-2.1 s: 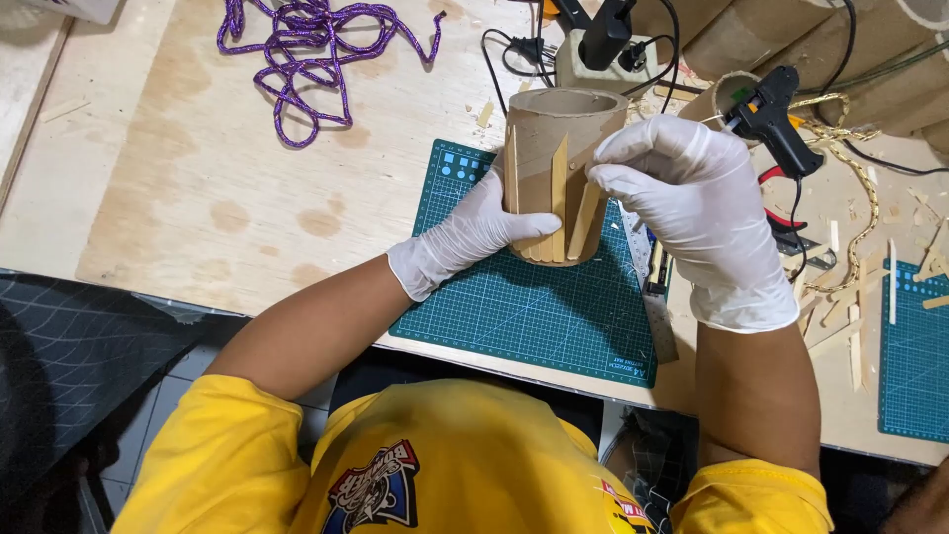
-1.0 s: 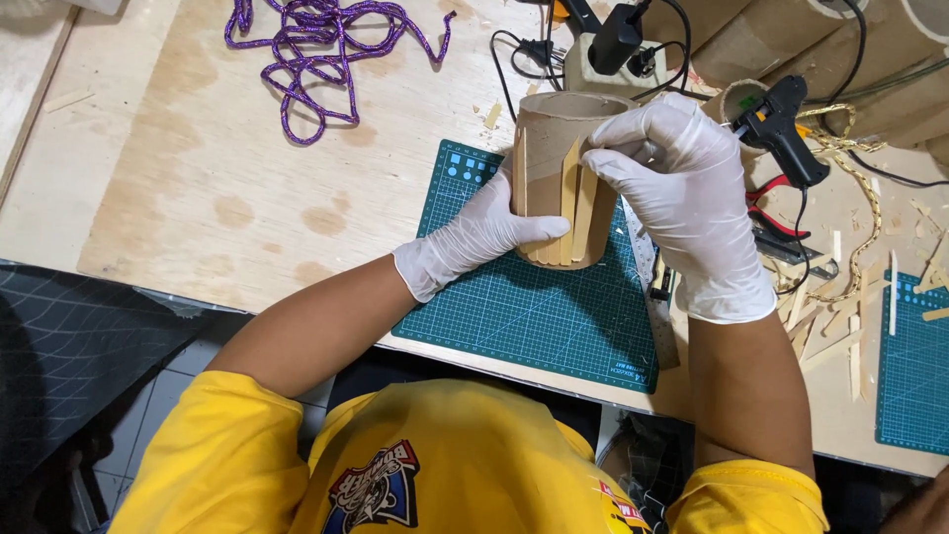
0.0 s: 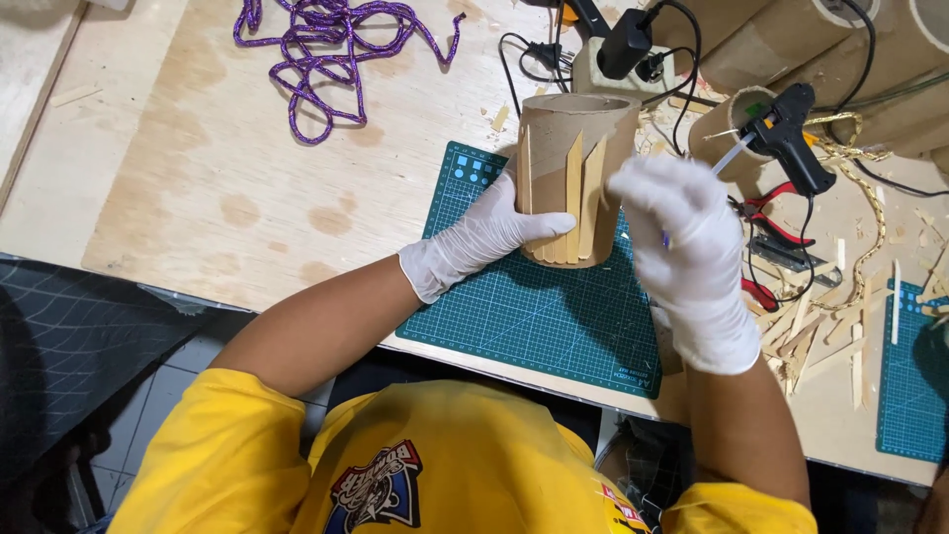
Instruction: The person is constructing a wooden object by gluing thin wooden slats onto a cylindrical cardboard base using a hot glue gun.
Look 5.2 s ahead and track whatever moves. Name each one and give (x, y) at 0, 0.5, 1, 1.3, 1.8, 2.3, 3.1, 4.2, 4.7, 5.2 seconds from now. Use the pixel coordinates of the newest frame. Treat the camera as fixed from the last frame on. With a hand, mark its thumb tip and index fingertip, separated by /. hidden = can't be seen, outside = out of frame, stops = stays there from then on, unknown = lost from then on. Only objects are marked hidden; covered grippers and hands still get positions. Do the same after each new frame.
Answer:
right hand: (641, 181)/(608, 174) (606, 225)/(595, 206) (593, 232)/(594, 204) (593, 231)/(596, 205) (596, 234)/(595, 209) (595, 236)/(594, 212) (615, 230)/(592, 197) (617, 235)/(595, 199) (594, 239)/(610, 218) (693, 199)/(690, 173)

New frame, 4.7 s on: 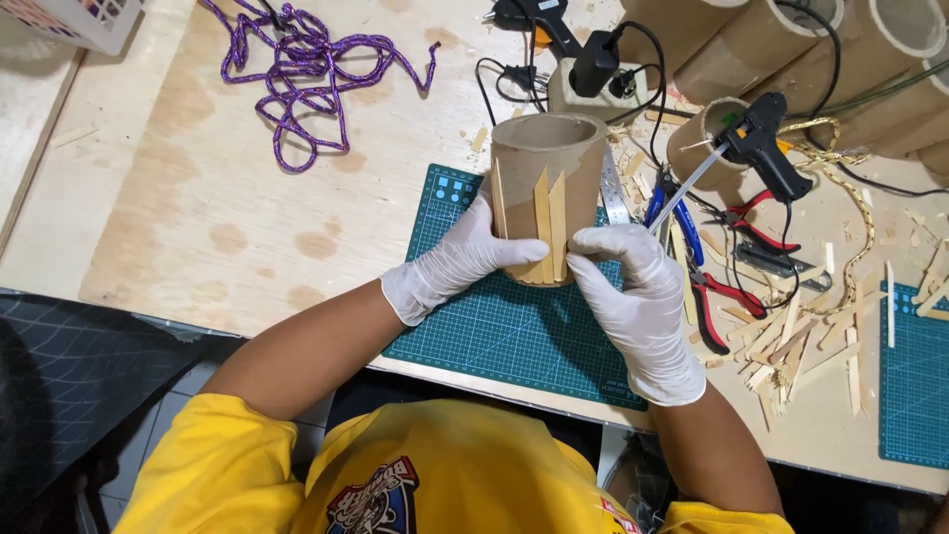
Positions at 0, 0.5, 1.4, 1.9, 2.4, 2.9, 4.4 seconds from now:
large cardboard tube with slats: (546, 197) (546, 194) (536, 180) (534, 179) (538, 183) (539, 183) (555, 190)
black hot glue gun: (759, 142) (759, 142) (728, 207) (627, 261) (632, 259) (630, 259) (646, 254)
pointed wooden slat: (558, 225) (556, 225) (545, 206) (536, 201) (540, 208) (544, 210) (558, 226)
left hand: (550, 250)/(526, 166) (559, 255)/(528, 157) (535, 225)/(513, 149) (540, 228)/(496, 138) (545, 234)/(503, 143) (546, 235)/(501, 141) (554, 255)/(516, 147)
right hand: (568, 255)/(582, 234) (664, 213)/(658, 188) (687, 249)/(705, 177) (611, 300)/(613, 277) (605, 302)/(606, 277) (598, 296)/(598, 273) (591, 289)/(585, 280)

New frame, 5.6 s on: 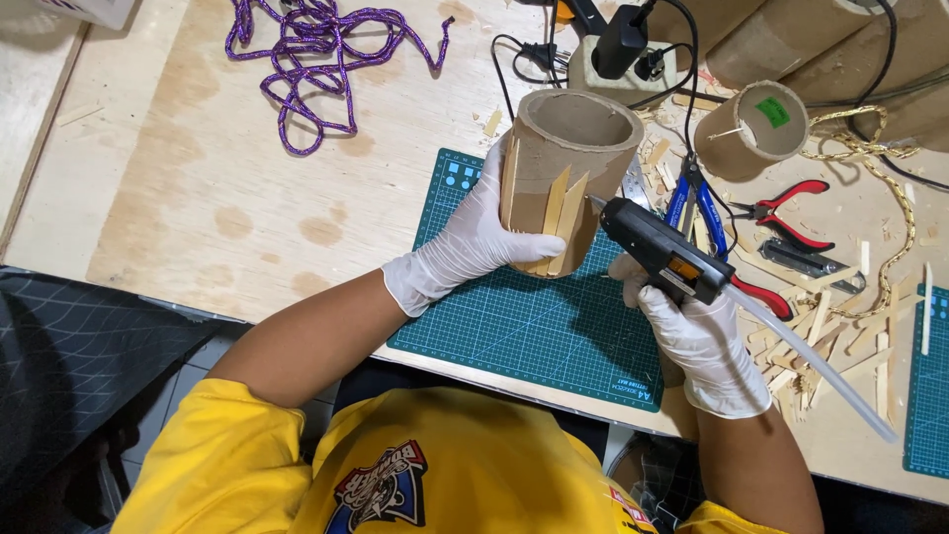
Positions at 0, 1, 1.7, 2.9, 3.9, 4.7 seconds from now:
large cardboard tube with slats: (566, 179) (563, 182) (531, 159) stops
black hot glue gun: (666, 254) (656, 264) (631, 270) stops
pointed wooden slat: (568, 220) (567, 222) (536, 180) (536, 181) (533, 181) (537, 190)
left hand: (561, 253)/(525, 132) (562, 255)/(527, 134) (544, 208)/(500, 127) stops
right hand: (602, 287)/(602, 276) (602, 289)/(607, 275) (617, 301)/(620, 277) (619, 307)/(618, 281) (619, 310)/(620, 280) (642, 313)/(628, 264)

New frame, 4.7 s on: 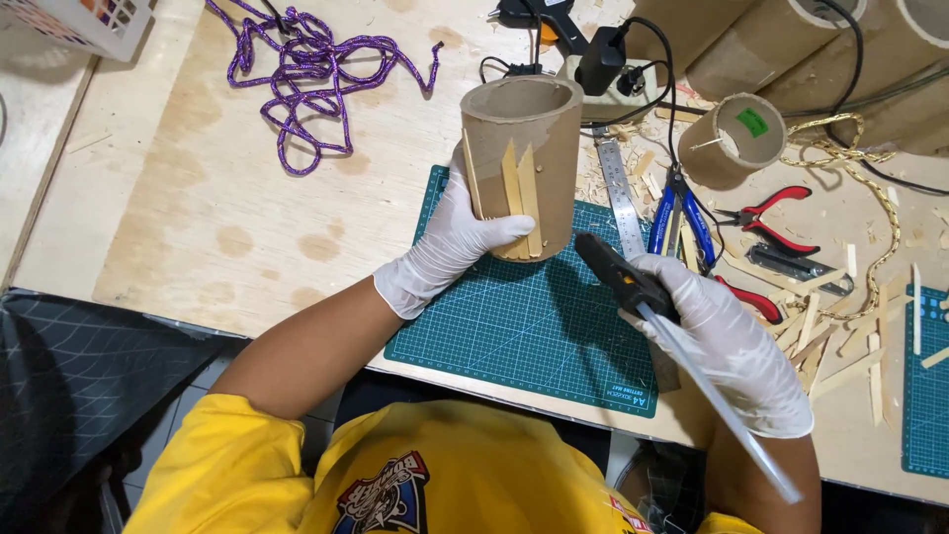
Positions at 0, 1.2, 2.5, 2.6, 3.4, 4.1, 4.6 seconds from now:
large cardboard tube with slats: (522, 166) (525, 163) (519, 165) (520, 165) (523, 169) (533, 185) (545, 194)
black hot glue gun: (624, 277) (775, 142) stops
pointed wooden slat: (529, 199) (525, 199) (525, 199) (525, 198) (529, 204) (536, 209) (543, 217)
pointed wooden slat: hidden hidden hidden hidden (851, 336) (635, 254) (614, 199)
left hand: (530, 221)/(492, 136) (533, 219)/(506, 137) (532, 220)/(501, 145) (532, 220)/(501, 145) (535, 223)/(510, 144) (549, 235)/(509, 146) (552, 247)/(518, 154)
right hand: (635, 316)/(620, 268) (862, 359)/(862, 339) (807, 321)/(814, 337) (803, 319)/(813, 335) (876, 331)/(872, 341) (671, 257)/(729, 241) (635, 266)/(655, 258)

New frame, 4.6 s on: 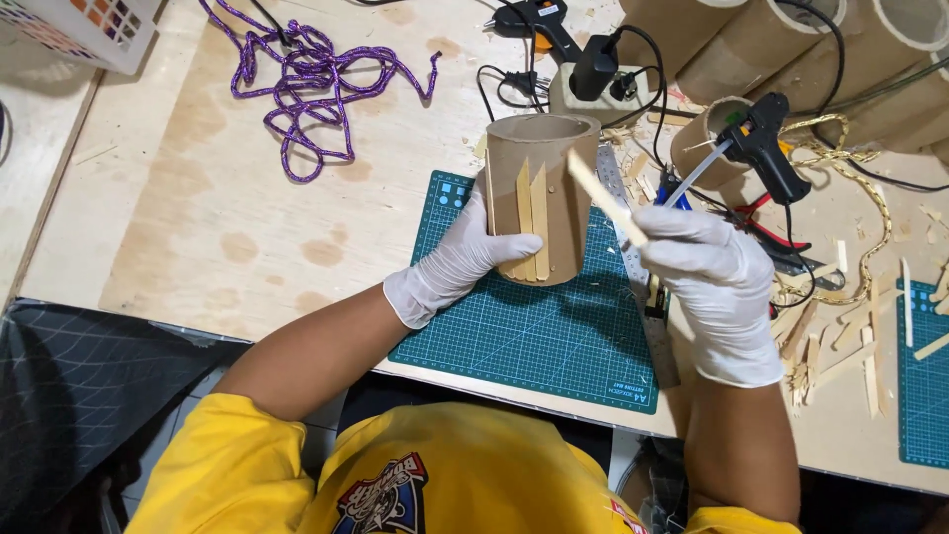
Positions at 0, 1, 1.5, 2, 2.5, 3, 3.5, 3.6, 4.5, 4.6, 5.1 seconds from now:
pointed wooden slat: (540, 220) (537, 223) (540, 221) (538, 220) (540, 220) (541, 220) (540, 219) (541, 219) (544, 222) (543, 222) (554, 238)
pointed wooden slat: (608, 200) (573, 199) (569, 200) (561, 207) (556, 212) (556, 213) (553, 214) (553, 214) (555, 217) (555, 217) (567, 234)
left hand: (549, 248)/(514, 159) (549, 250)/(512, 156) (548, 244)/(512, 157) (547, 244)/(511, 156) (547, 245)/(515, 160) (545, 249)/(512, 170) (544, 244)/(514, 168) (547, 248)/(514, 166) (547, 250)/(514, 164) (548, 250)/(515, 164) (550, 270)/(523, 164)
right hand: (631, 265)/(649, 256) (603, 259)/(599, 239) (589, 255)/(590, 246) (574, 259)/(571, 257) (562, 268)/(562, 273) (559, 265)/(559, 269) (581, 256)/(562, 251) (578, 253)/(557, 244) (566, 254)/(547, 241) (567, 255)/(547, 242) (581, 246)/(559, 237)

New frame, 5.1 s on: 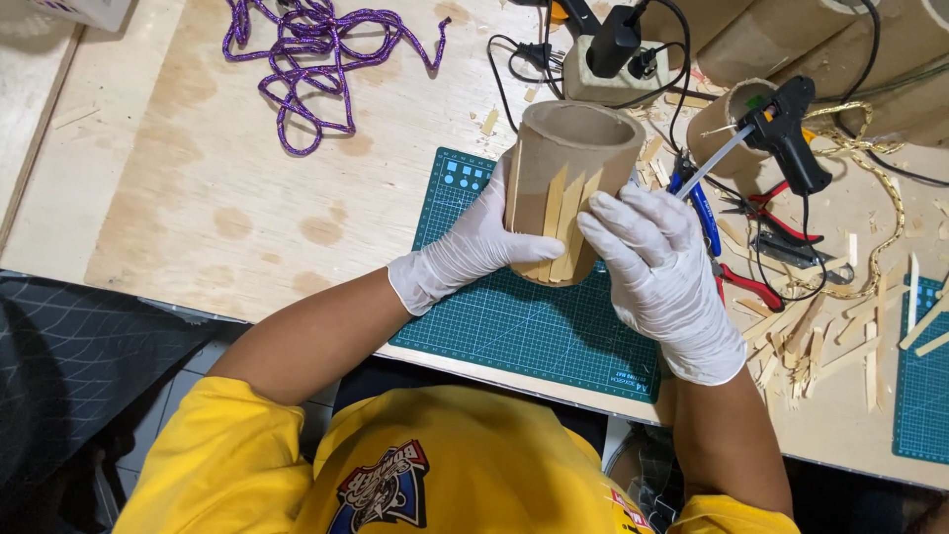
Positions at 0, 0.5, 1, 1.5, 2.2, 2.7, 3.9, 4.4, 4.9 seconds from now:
large cardboard tube with slats: (568, 191) (576, 198) (578, 200) (571, 194) (564, 180) (569, 151) (610, 198) (586, 202) (578, 200)
pointed wooden slat: (566, 223) (572, 230) (574, 233) (567, 230) (566, 216) (584, 192) hidden hidden hidden
pointed wooden slat: (583, 220) (588, 227) (590, 230) (582, 229) (580, 214) (599, 192) hidden hidden hidden
left hand: (562, 256)/(537, 143) (560, 263)/(541, 153) (565, 266)/(543, 150) (564, 259)/(541, 145) (563, 245)/(525, 136) (513, 188)/(508, 96) (510, 246)/(562, 148) (527, 243)/(531, 116) (547, 262)/(526, 121)
right hand: (597, 233)/(575, 223) (618, 241)/(585, 228) (643, 227)/(593, 204) (583, 261)/(616, 198) (569, 248)/(597, 193) (619, 220)/(614, 183) (645, 191)/(651, 140) (610, 234)/(658, 177) (678, 225)/(677, 189)

